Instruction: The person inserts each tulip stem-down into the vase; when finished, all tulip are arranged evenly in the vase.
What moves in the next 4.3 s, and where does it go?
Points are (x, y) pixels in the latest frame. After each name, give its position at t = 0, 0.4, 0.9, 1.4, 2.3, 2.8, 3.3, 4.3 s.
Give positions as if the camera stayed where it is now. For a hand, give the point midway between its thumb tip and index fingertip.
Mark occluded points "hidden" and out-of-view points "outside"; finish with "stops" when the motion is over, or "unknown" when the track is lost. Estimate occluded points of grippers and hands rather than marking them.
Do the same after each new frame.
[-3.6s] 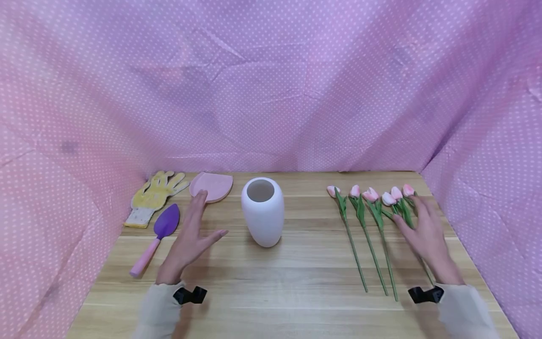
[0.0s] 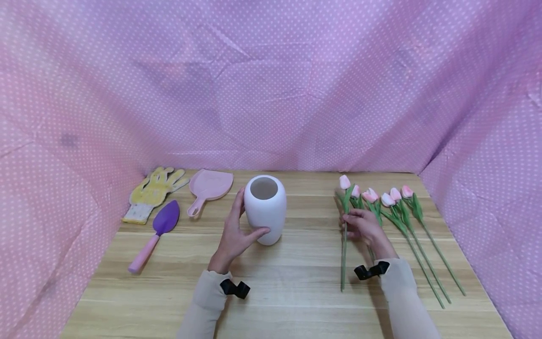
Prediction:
pink tulip with green stem: (346, 222) (346, 219) (353, 211) (366, 190) (371, 153) (364, 152) (352, 155) (316, 160)
right hand: (342, 217) (344, 213) (354, 202) (370, 183) (377, 145) (370, 145) (355, 147) (319, 151)

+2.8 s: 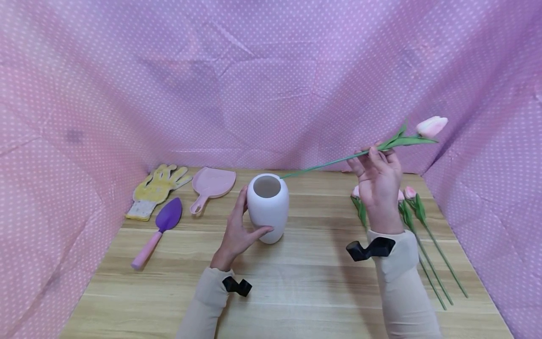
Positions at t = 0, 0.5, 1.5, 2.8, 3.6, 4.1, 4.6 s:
pink tulip with green stem: (369, 152) (356, 155) (321, 159) (289, 161) (266, 190) stops
right hand: (375, 145) (360, 147) (323, 150) (285, 157) (263, 180) (259, 191) (261, 185)

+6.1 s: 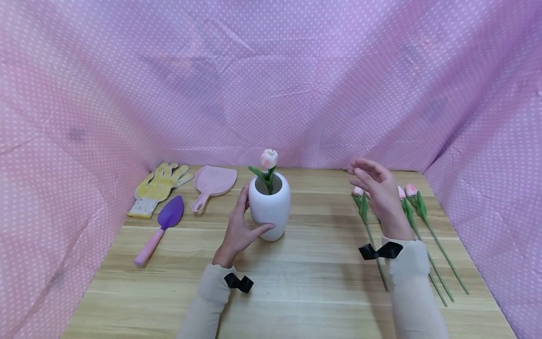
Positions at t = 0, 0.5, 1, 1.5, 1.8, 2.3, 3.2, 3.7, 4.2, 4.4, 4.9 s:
pink tulip with green stem: (368, 227) (368, 227) (368, 227) (368, 227) (368, 227) (368, 228) (367, 229) (364, 229) (361, 225) (361, 222) (362, 213)
right hand: (356, 166) (372, 186) (375, 203) (370, 217) (367, 221) (366, 229) (364, 229) (363, 227) (358, 222) (361, 218) (362, 207)

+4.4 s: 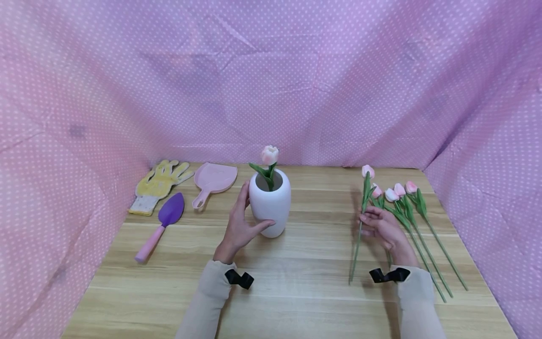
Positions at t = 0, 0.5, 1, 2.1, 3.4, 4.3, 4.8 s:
pink tulip with green stem: (362, 218) (363, 210) (364, 191) (348, 139) (305, 112) (274, 120) (261, 121)
right hand: (361, 215) (363, 204) (365, 185) (348, 133) (302, 100) (265, 113) (251, 119)

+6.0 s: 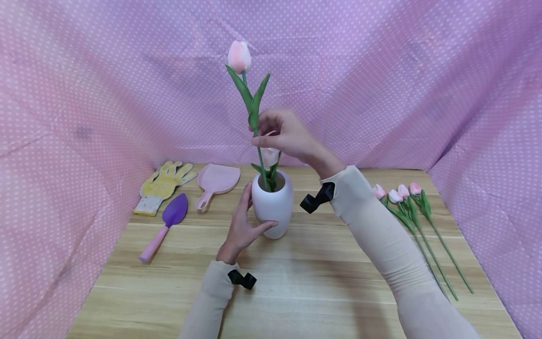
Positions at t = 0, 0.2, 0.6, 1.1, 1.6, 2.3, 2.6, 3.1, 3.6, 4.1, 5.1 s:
pink tulip with green stem: (257, 143) (256, 150) (256, 155) (255, 155) (251, 164) (256, 172) (257, 172) (258, 176) (258, 176) (262, 179) (268, 189)
right hand: (249, 137) (246, 146) (247, 152) (247, 154) (243, 147) (243, 146) (241, 144) (239, 144) (234, 157) (247, 161) (293, 123)

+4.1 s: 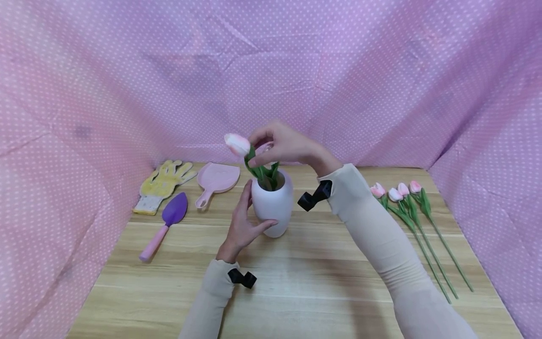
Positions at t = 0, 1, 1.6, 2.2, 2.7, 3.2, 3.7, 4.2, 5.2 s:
pink tulip with green stem: (261, 177) (267, 187) stops
pink tulip with green stem: (385, 207) (385, 207) (385, 207) (385, 207) (385, 207) (385, 207) (385, 207) (388, 230) (385, 228)
right hand: (245, 159) (291, 121) (346, 136) (380, 167) (394, 192) (392, 210) (393, 224) (385, 227) (386, 227)

